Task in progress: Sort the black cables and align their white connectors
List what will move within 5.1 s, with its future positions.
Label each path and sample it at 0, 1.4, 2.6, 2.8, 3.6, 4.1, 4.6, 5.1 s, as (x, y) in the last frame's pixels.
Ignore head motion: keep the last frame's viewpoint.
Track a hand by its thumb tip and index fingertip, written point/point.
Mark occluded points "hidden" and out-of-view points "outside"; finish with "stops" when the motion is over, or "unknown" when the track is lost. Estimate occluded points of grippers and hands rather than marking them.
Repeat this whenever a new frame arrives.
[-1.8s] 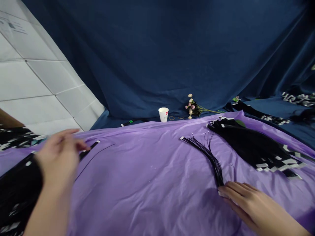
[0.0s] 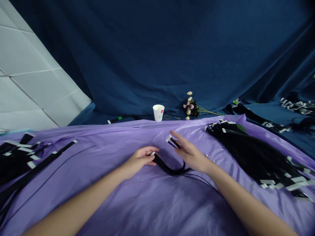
bundle of black cables with white connectors: (175, 170) (163, 148) (160, 151) (160, 153) (167, 151) (168, 155) (168, 154) (167, 150)
left hand: (157, 155)/(160, 151) (149, 141)/(147, 145) (151, 142)/(151, 144) (150, 143)/(150, 145) (153, 145)/(153, 147) (154, 147)/(156, 148) (154, 147)/(156, 148) (152, 145)/(153, 147)
right hand: (176, 149)/(170, 132) (175, 143)/(174, 140) (154, 185)/(147, 170) (154, 187)/(147, 167) (175, 142)/(174, 145) (170, 152)/(170, 156) (174, 144)/(176, 146) (172, 151)/(171, 147)

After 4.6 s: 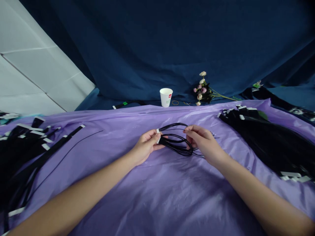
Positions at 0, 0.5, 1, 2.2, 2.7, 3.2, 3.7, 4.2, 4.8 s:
bundle of black cables with white connectors: (177, 140) (175, 136) (175, 137) (177, 138) (182, 142) (182, 139) (182, 140) (182, 140) (184, 143)
left hand: (162, 133)/(164, 134) (160, 131)/(161, 133) (159, 131)/(161, 133) (162, 133)/(163, 134) (166, 139)/(167, 141) (162, 137)/(164, 138) (163, 139)/(165, 141) (163, 139)/(165, 140) (164, 141)/(166, 143)
right hand: (185, 130)/(186, 132) (181, 138)/(180, 134) (176, 145)/(185, 141) (183, 137)/(179, 131) (183, 136)/(180, 128) (179, 144)/(182, 144) (174, 153)/(174, 151) (178, 145)/(174, 146) (173, 149)/(170, 152)

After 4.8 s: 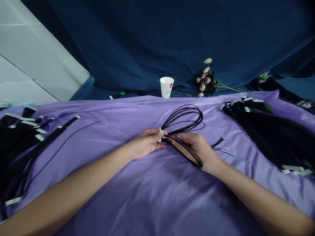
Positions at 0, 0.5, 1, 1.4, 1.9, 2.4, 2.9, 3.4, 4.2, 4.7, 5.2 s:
bundle of black cables with white connectors: (184, 136) (182, 131) (183, 131) (183, 133) (186, 132) (189, 140) (187, 141) (184, 143) (185, 145) stops
left hand: (163, 133)/(165, 135) (161, 129)/(163, 130) (162, 130)/(165, 131) (161, 127)/(163, 130) (162, 127)/(164, 128) (167, 133)/(169, 135) (168, 132)/(168, 133) (167, 130)/(170, 133) (167, 133)/(170, 136) (168, 135)/(171, 138) (168, 135)/(172, 139)
right hand: (173, 142)/(170, 144) (179, 141)/(183, 142) (177, 134)/(179, 140) (215, 116)/(212, 117) (257, 107)/(241, 114) (242, 108)/(225, 110) (214, 125)/(210, 123) (187, 133)/(185, 137) (183, 136)/(181, 136) (182, 137)/(178, 135) (179, 139)/(176, 137)

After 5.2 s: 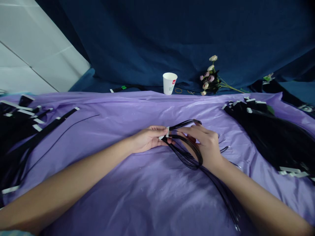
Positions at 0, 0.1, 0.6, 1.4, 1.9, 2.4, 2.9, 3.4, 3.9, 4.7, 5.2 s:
bundle of black cables with white connectors: (186, 143) (186, 144) (187, 144) (185, 133) (185, 132) (186, 131) (188, 135) (189, 137) (187, 139) stops
left hand: (169, 132)/(172, 135) (170, 132)/(172, 136) (170, 133)/(173, 136) (164, 124)/(168, 127) (164, 124)/(168, 127) (165, 125)/(168, 127) (165, 125)/(168, 128) (167, 127)/(168, 129) (170, 130)/(171, 131) (170, 130)/(172, 132) (172, 132)/(174, 133)
right hand: (180, 136)/(178, 134) (179, 135)/(177, 133) (178, 137)/(175, 134) (178, 138)/(178, 140) (176, 138)/(173, 137) (178, 134)/(176, 135) (223, 109)/(214, 106) (221, 110)/(216, 115) (191, 131)/(191, 137) (192, 133)/(195, 140) (190, 130)/(193, 140)

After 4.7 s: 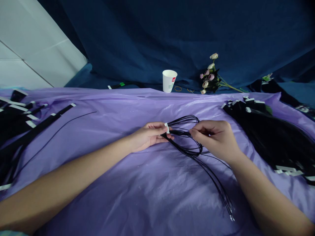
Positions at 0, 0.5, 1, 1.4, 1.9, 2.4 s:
bundle of black cables with white connectors: (186, 138) (186, 139) (184, 141) (185, 144) (184, 144) (181, 141)
right hand: (191, 132)/(193, 139) (190, 129)/(192, 139) (183, 133)/(181, 133) (181, 132)/(177, 133) (177, 130)/(174, 130) (174, 127)/(171, 126)

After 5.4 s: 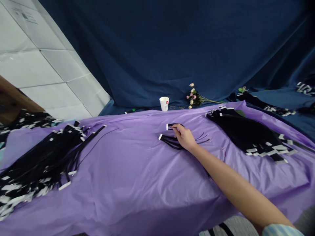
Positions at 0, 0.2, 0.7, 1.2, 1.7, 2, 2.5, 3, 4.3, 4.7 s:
bundle of black cables with white connectors: (176, 140) (176, 139) (175, 139) (174, 137) (172, 137) (170, 137) (172, 138) (174, 136) (170, 130) (167, 130)
right hand: (174, 129)/(171, 128) (174, 128)/(170, 127) (175, 130)/(171, 128) (174, 129)/(169, 127) (171, 132)/(167, 129) (170, 133)/(167, 131) (171, 131)/(172, 134) (176, 128)/(176, 125) (167, 132)/(171, 129) (165, 138)/(165, 140)

